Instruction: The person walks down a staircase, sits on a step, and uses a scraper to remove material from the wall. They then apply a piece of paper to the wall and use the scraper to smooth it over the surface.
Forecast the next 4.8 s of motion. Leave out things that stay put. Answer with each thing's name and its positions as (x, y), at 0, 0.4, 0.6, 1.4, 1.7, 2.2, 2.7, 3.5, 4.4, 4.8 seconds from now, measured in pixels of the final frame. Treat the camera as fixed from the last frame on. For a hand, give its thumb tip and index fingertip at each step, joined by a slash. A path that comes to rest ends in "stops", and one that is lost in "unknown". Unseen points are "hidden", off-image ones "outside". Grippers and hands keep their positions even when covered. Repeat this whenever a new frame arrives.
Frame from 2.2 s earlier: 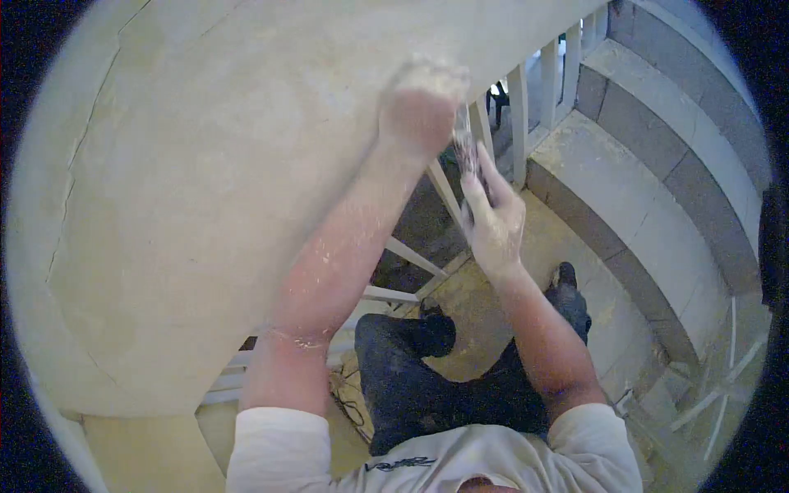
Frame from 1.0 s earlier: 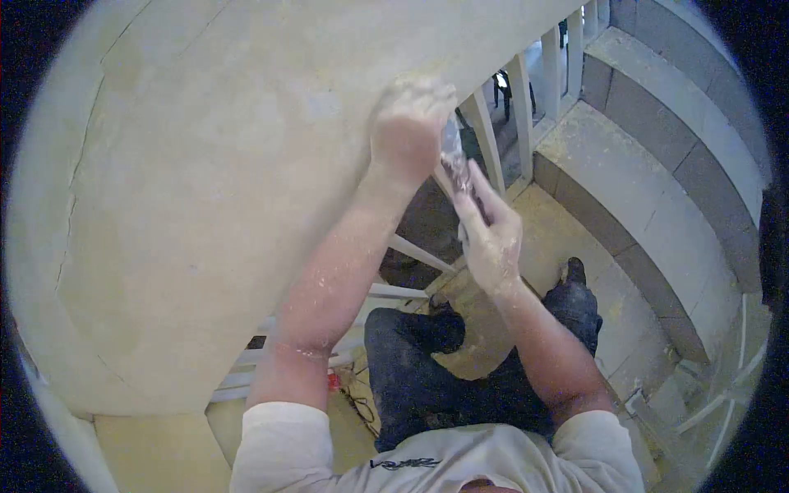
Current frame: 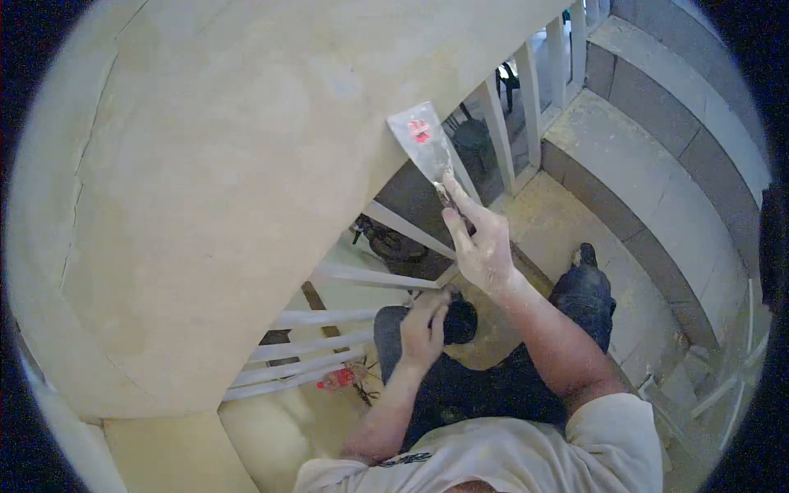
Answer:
metal scraper with dark handle and red sticker: (441, 180) (419, 110) (423, 130) (428, 126) (410, 250) (383, 267) (376, 261) (369, 264) (377, 254) (379, 255)
left hand: (442, 313)/(443, 304) (419, 323)/(404, 340) (417, 327)/(406, 340) (430, 353)/(426, 350) (422, 341)/(417, 334) (384, 324)/(385, 319) (380, 309)/(376, 315) (373, 315)/(368, 312) (381, 313)/(372, 308) (387, 308)/(382, 307)
right hand: (457, 206)/(454, 171) (426, 144)/(424, 98) (433, 161)/(428, 119) (421, 173)/(425, 139) (402, 249)/(413, 228) (377, 250)/(378, 238) (384, 208)/(375, 225) (372, 212)/(363, 233) (376, 206)/(365, 228) (379, 200)/(369, 225)

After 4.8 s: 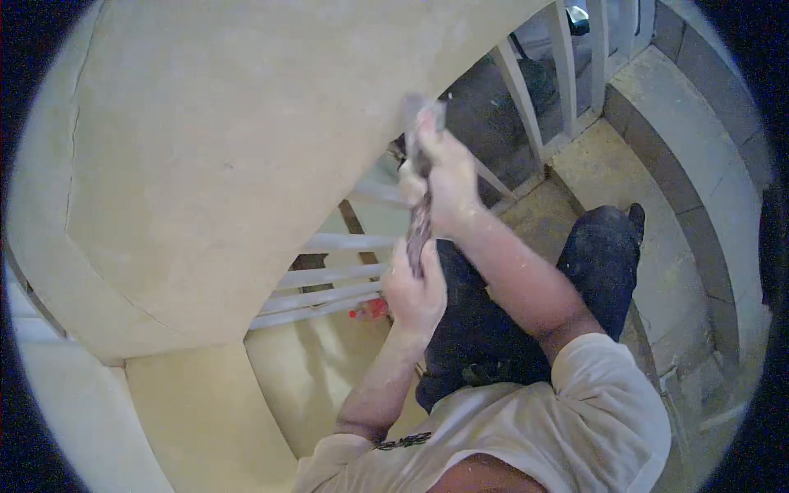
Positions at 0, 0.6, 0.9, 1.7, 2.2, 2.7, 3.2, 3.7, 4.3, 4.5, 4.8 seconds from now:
metal scraper with dark handle and red sticker: (423, 182) (416, 182) (419, 190) (435, 154) (428, 194) (455, 143) (431, 176) (440, 176) (453, 144) (436, 184) (445, 155)
left hand: (428, 246)/(422, 244) (423, 240)/(417, 239) (426, 247)/(419, 242) (438, 228)/(436, 220) (443, 253)/(439, 252) (460, 217)/(451, 207) (448, 235)/(446, 229) (458, 239)/(451, 241) (463, 214)/(457, 206) (453, 244)/(450, 236) (456, 227)/(452, 220)
right hand: (427, 117)/(413, 146) (421, 112)/(409, 136) (422, 120)/(413, 146) (446, 80)/(431, 115) (425, 122)/(418, 146) (459, 78)/(446, 109) (431, 99)/(425, 126) (432, 107)/(428, 133) (454, 80)/(443, 110) (431, 113)/(424, 139) (446, 88)/(438, 118)

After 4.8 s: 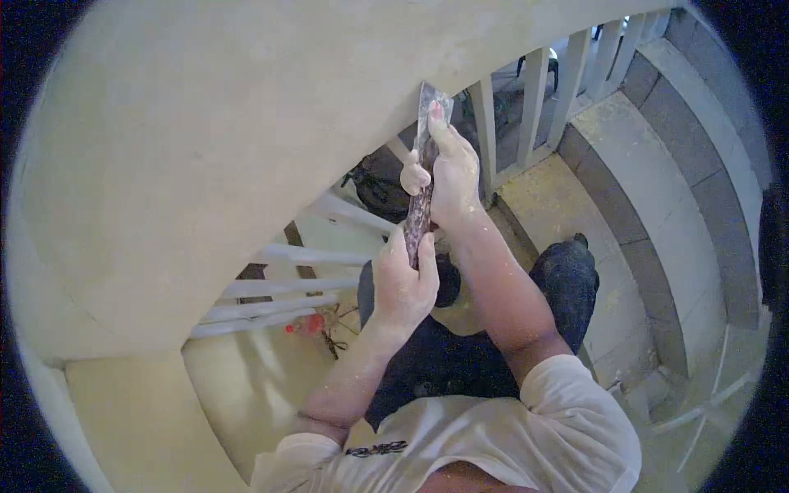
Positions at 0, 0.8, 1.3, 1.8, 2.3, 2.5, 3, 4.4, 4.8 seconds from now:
metal scraper with dark handle and red sticker: (424, 170) (427, 163) (416, 190) (448, 149) (430, 180) (445, 162) (430, 156) (442, 174) (452, 163)
left hand: (425, 241)/(420, 234) (429, 223)/(426, 217) (432, 244)/(424, 232) (451, 219)/(440, 212) (440, 232)/(431, 231) (443, 226)/(436, 217) (430, 225)/(423, 224) (456, 225)/(446, 222) (461, 218)/(449, 222)
right hand: (439, 107)/(423, 134) (451, 96)/(430, 125) (432, 116)/(412, 142) (459, 88)/(443, 116) (440, 107)/(425, 134) (457, 96)/(435, 124) (445, 100)/(426, 125) (458, 95)/(441, 127) (461, 89)/(449, 119)

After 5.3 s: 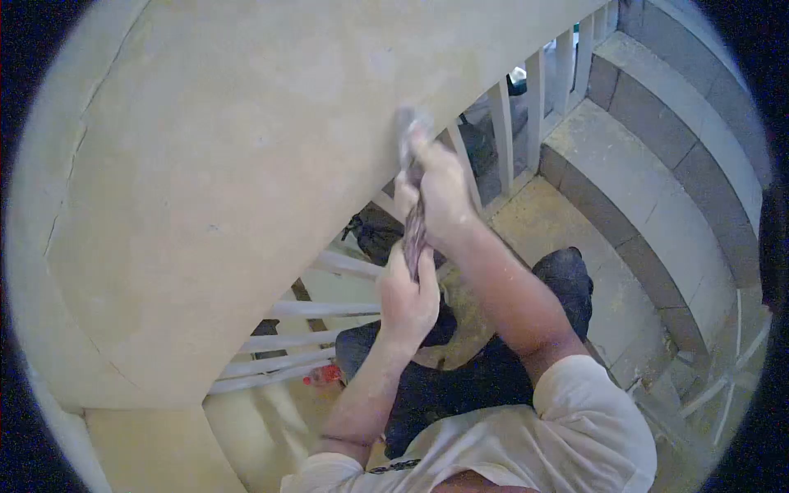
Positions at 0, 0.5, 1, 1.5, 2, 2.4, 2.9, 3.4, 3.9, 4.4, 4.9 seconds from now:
metal scraper with dark handle and red sticker: (415, 192) (428, 194) (465, 145) (485, 269) (458, 238) (423, 232) (419, 229) (420, 228) (419, 212) (454, 198) (461, 175)
left hand: (428, 245)/(418, 233) (446, 238)/(439, 236) (467, 216)/(461, 207) (466, 295)/(469, 264) (451, 223)/(453, 195) (417, 217)/(421, 197) (412, 210)/(417, 195) (412, 207)/(417, 190) (420, 186)/(429, 173) (446, 166)/(456, 150) (453, 150)/(459, 137)
right hand: (419, 123)/(410, 151) (433, 118)/(420, 148) (466, 91)/(454, 110) (480, 261)/(478, 262) (456, 261)/(450, 236) (443, 257)/(444, 240) (432, 251)/(432, 237) (436, 248)/(437, 234) (430, 243)/(429, 235) (466, 217)/(464, 211) (474, 200)/(472, 196)

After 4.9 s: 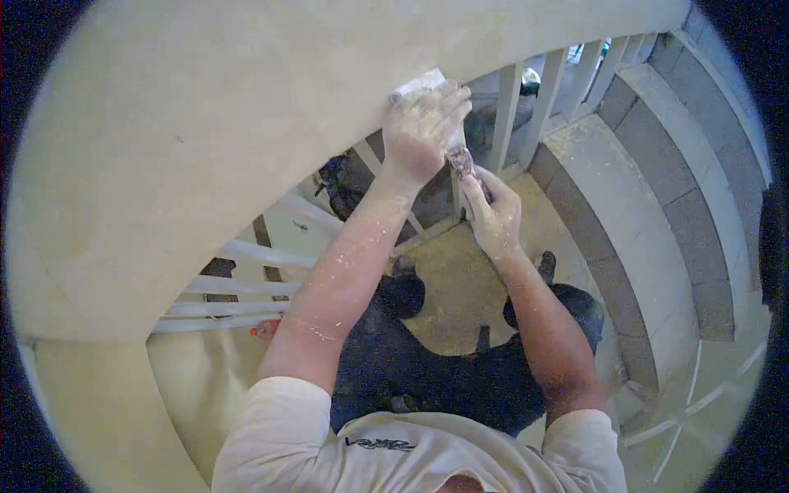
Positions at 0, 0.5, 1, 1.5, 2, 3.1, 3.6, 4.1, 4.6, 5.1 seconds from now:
metal scraper with dark handle and red sticker: (455, 152) (455, 168) (454, 156) (453, 169) (449, 180) (462, 182) (479, 153) (476, 145) (488, 134) (489, 144)
left hand: (454, 124)/(464, 111) (453, 128)/(461, 115) (450, 128)/(462, 116) (452, 135)/(462, 119) (450, 145)/(460, 133) (462, 157)/(470, 142) (483, 117)/(494, 104) (480, 106)/(494, 94) (491, 95)/(505, 85) (492, 106)/(503, 95)
right hand: (463, 181)/(461, 176) (463, 185)/(464, 179) (461, 184)/(464, 175) (458, 191)/(461, 183) (456, 201)/(460, 193) (467, 208)/(469, 207) (484, 171)/(481, 166) (482, 165)/(477, 162) (495, 149)/(490, 149) (495, 157)/(490, 159)

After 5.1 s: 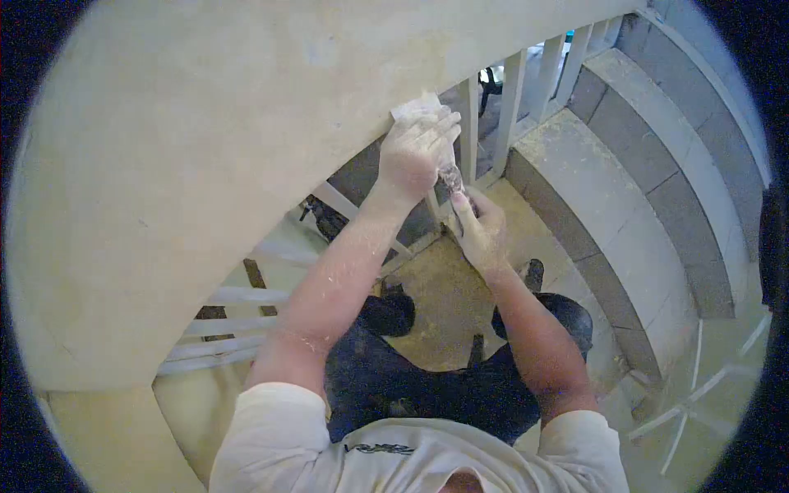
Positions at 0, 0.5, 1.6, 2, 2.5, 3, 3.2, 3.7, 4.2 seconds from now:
metal scraper with dark handle and red sticker: (448, 173) (447, 167) (458, 157) (456, 166) (456, 166) (458, 144) (463, 125) (465, 122) (459, 103)
left hand: (446, 133)/(457, 119) (449, 130)/(459, 115) (460, 120)/(468, 109) (455, 128)/(467, 117) (457, 122)/(469, 110) (456, 98)/(470, 86) (454, 84)/(468, 72) (459, 91)/(472, 80) (452, 77)/(467, 66)
right hand: (456, 184)/(453, 186) (458, 179)/(451, 180) (461, 177)/(450, 181) (463, 179)/(454, 181) (469, 174)/(454, 182) (471, 162)/(457, 167) (471, 155)/(456, 166) (474, 154)/(457, 161) (467, 143)/(451, 160)

